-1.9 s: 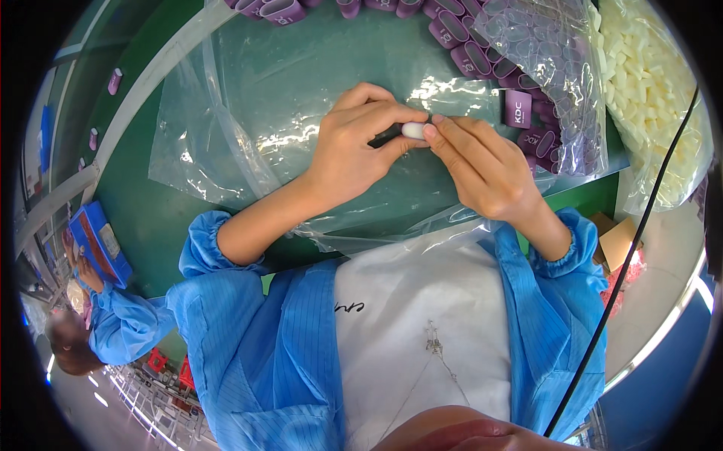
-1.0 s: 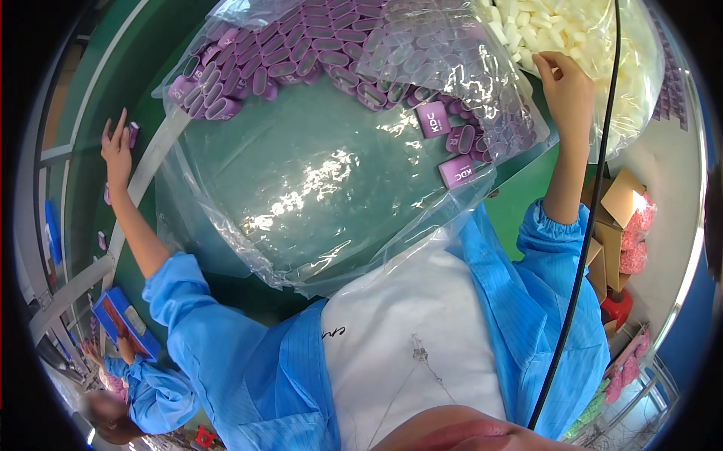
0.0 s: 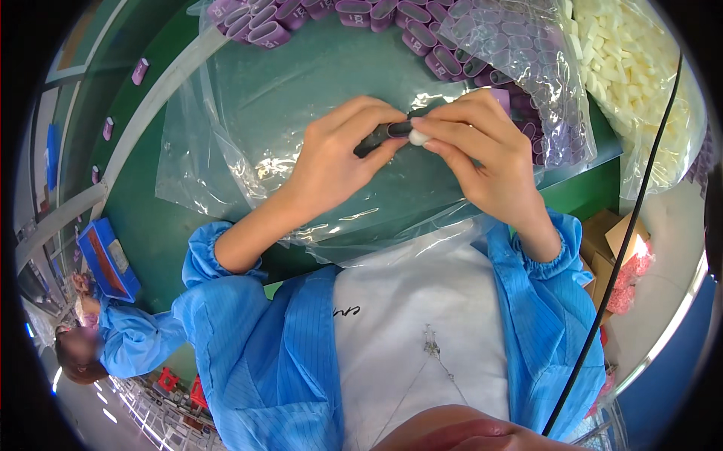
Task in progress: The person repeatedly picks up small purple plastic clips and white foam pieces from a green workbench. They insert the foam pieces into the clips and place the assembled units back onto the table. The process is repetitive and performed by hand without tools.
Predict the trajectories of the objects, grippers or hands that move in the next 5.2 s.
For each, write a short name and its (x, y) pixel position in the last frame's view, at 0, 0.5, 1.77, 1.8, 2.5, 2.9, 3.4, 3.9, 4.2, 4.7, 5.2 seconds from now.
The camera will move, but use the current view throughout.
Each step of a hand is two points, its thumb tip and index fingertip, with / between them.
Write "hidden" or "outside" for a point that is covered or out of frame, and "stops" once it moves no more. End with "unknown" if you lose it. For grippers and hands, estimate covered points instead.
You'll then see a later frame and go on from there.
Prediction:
purple plastic clip: (399, 130) (392, 129) (399, 136) (399, 136) (401, 139) (231, 43) (157, 83) (113, 119) stops
purple plastic clip: hidden hidden hidden hidden hidden hidden hidden (338, 62) (407, 91) (398, 112) (383, 116)
white foam piece: (418, 136) (400, 130) (412, 139) (412, 138) (408, 142) (231, 42) hidden hidden hidden hidden hidden
white foam piece: hidden hidden hidden hidden hidden hidden hidden (564, 89) (438, 96) (414, 118) (397, 121)
left hand: (398, 139)/(400, 116) (401, 143)/(404, 119) (407, 149)/(411, 127) (407, 149)/(411, 127) (406, 154)/(412, 131) (217, 55)/(223, 31) (203, 20)/outside (324, 83)/(307, 75) (411, 123)/(407, 82) (412, 138)/(407, 112) (406, 135)/(402, 116)
right hand: (438, 138)/(426, 122) (417, 138)/(404, 121) (448, 156)/(430, 129) (446, 156)/(429, 128) (433, 158)/(406, 136) (611, 96)/(614, 83) (575, 72)/(584, 76) (550, 92)/(563, 82) (427, 116)/(443, 97) (430, 130)/(422, 116) (419, 130)/(406, 116)

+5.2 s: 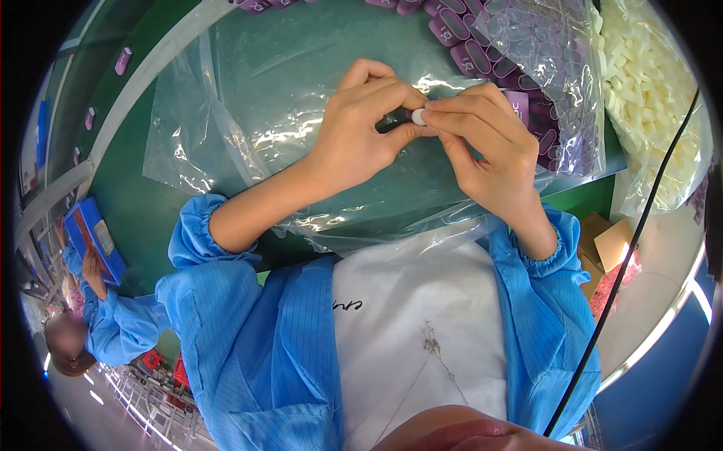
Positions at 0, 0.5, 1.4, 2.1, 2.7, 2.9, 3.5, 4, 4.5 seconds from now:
purple plastic clip: (413, 116) (425, 122) (429, 127) (146, 24) (113, 64) stops
purple plastic clip: hidden hidden hidden hidden hidden hidden (452, 124) (431, 125) (417, 123)
white foam piece: (419, 116) (434, 124) (429, 126) (146, 18) hidden hidden hidden hidden hidden
white foam piece: hidden hidden hidden hidden hidden (599, 87) (465, 112) (437, 119) (425, 122)
left hand: (422, 129)/(421, 110) (431, 137)/(429, 113) (426, 136)/(426, 118) (145, 33)/(144, 19) (298, 1)/outside (294, 5)/outside (420, 129)/(422, 91) (417, 130)/(424, 104) (417, 133)/(421, 107)
right hand: (440, 128)/(430, 114) (463, 141)/(455, 116) (450, 153)/(433, 125) (637, 114)/(638, 105) (617, 90)/(625, 97) (589, 90)/(597, 88) (464, 129)/(470, 99) (447, 131)/(445, 113) (447, 138)/(444, 122)

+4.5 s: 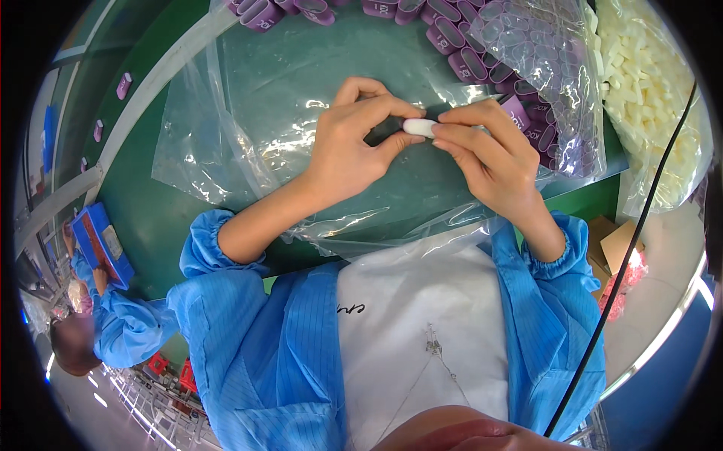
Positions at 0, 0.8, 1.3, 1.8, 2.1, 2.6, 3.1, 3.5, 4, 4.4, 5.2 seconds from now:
purple plastic clip: (407, 126) (415, 131) (415, 119) (360, 90) (154, 34) (124, 55) stops
purple plastic clip: hidden hidden hidden hidden hidden hidden (320, 5) (424, 137) (413, 138) stops
white foam piece: (420, 127) (420, 128) (403, 117) (337, 87) (157, 26) hidden hidden hidden hidden hidden hidden
white foam piece: hidden hidden hidden hidden hidden hidden (503, 99) (437, 130) (416, 136) (426, 141) (430, 145)
left hand: (414, 138)/(417, 113) (414, 141)/(419, 116) (394, 135)/(398, 101) (315, 88)/(318, 64) (145, 36)/(148, 22) (286, 34)/outside (311, 27)/(312, 3) (400, 142)/(406, 119) (407, 147)/(417, 125) (416, 148)/(421, 130) (413, 152)/(426, 133)
right hand: (443, 142)/(438, 127) (450, 150)/(442, 125) (454, 146)/(452, 113) (493, 126)/(510, 88) (607, 83)/(612, 78) (599, 63)/(609, 66) (504, 111)/(510, 84) (448, 141)/(449, 121) (437, 150)/(429, 134) (449, 160)/(437, 137) (452, 157)/(443, 138)

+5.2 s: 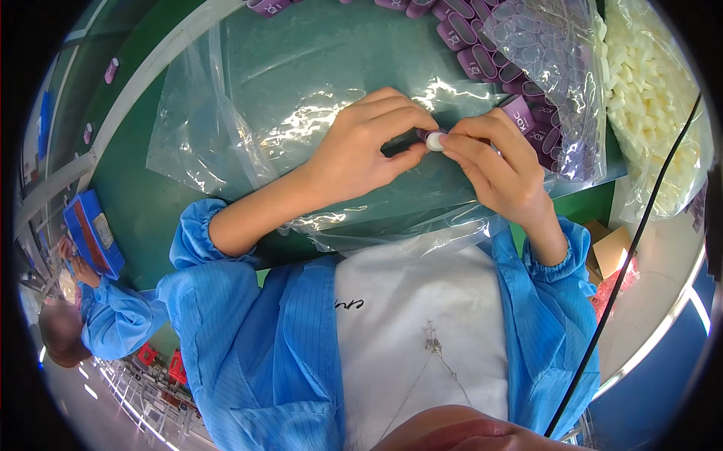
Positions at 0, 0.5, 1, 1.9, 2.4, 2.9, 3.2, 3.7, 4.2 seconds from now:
purple plastic clip: (425, 136) (427, 137) (435, 138) (472, 136) (157, 17) (135, 30) stops
purple plastic clip: hidden hidden hidden hidden (258, 9) (254, 20) (394, 102) (405, 123) (410, 124)
white foam piece: (435, 141) (434, 138) (435, 139) (426, 141) (164, 13) hidden hidden hidden hidden
white foam piece: hidden hidden hidden hidden hidden (565, 94) (445, 122) (423, 128) (419, 126)
left hand: (416, 147)/(431, 128) (416, 146)/(431, 127) (422, 145)/(430, 128) (407, 138)/(420, 119) (150, 18)/(157, 4) (271, 24)/(249, 4) (398, 113)/(399, 62) (420, 139)/(427, 115) (418, 137)/(427, 111)
right hand: (455, 154)/(449, 134) (448, 151)/(445, 138) (462, 162)/(454, 132) (470, 165)/(473, 125) (604, 88)/(613, 94) (555, 102)/(568, 99) (457, 132)/(463, 119) (436, 143)/(438, 131) (436, 144)/(435, 131)

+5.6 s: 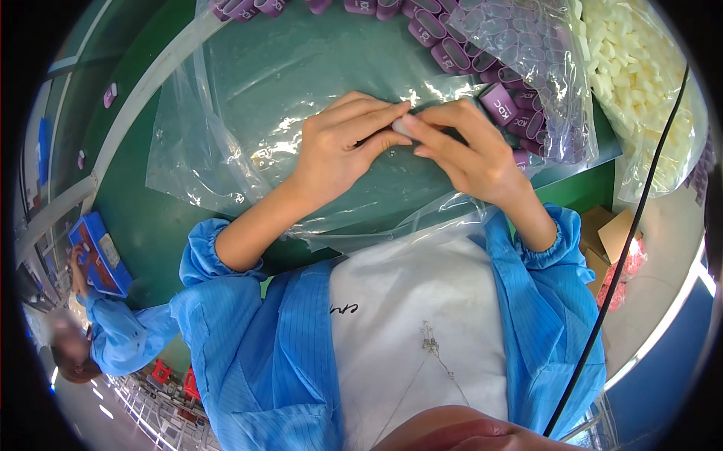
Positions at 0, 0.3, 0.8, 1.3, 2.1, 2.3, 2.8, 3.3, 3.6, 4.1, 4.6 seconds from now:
purple plastic clip: (398, 125) (404, 125) (145, 41) (101, 91) stops
purple plastic clip: (498, 104) (498, 104) (498, 104) (507, 102) (436, 132) (431, 133) (434, 134) (434, 137) (360, 70) (156, 29) (127, 48)
white foam piece: (402, 126) (407, 124) (149, 32) hidden hidden hidden hidden hidden hidden hidden hidden
white foam piece: hidden hidden hidden (602, 67) (441, 133) (434, 133) (444, 135) (440, 137) (345, 76) (163, 23) hidden
left hand: (402, 137)/(407, 105) (402, 138)/(409, 105) (137, 36)/(140, 24) (468, 129)/(489, 113) (441, 144)/(442, 123) (441, 144)/(443, 124) (452, 151)/(448, 126) (445, 149)/(447, 126) (335, 81)/(342, 54) (151, 25)/(156, 5) (286, 6)/outside
right hand: (422, 153)/(409, 124) (429, 150)/(420, 131) (586, 62)/(593, 67) (593, 65)/(602, 64) (452, 148)/(451, 128) (442, 143)/(443, 130) (463, 149)/(462, 130) (465, 158)/(462, 135) (570, 110)/(580, 95) (584, 46)/(594, 52) (580, 83)/(588, 75)

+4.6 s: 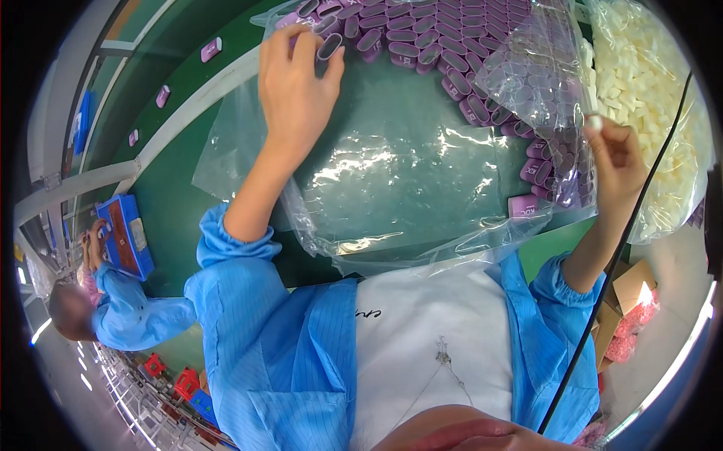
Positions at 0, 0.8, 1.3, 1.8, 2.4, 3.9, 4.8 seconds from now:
purple plastic clip: (329, 47) (437, 166) (435, 170) (435, 172) (438, 175) (456, 165) (425, 170)
white foam piece: (594, 123) (457, 175) (437, 171) (436, 171) (444, 174) (451, 165) (438, 168)
left hand: (339, 52)/(320, 44) (439, 179)/(438, 162) (439, 179)/(438, 165) (438, 181)/(436, 167) (442, 183)/(441, 167) (171, 86)/(160, 88) (437, 177)/(445, 151)
right hand: (586, 130)/(594, 122) (462, 186)/(462, 171) (452, 186)/(445, 170) (453, 187)/(444, 167) (468, 196)/(458, 170) (474, 188)/(454, 160) (533, 171)/(545, 150)

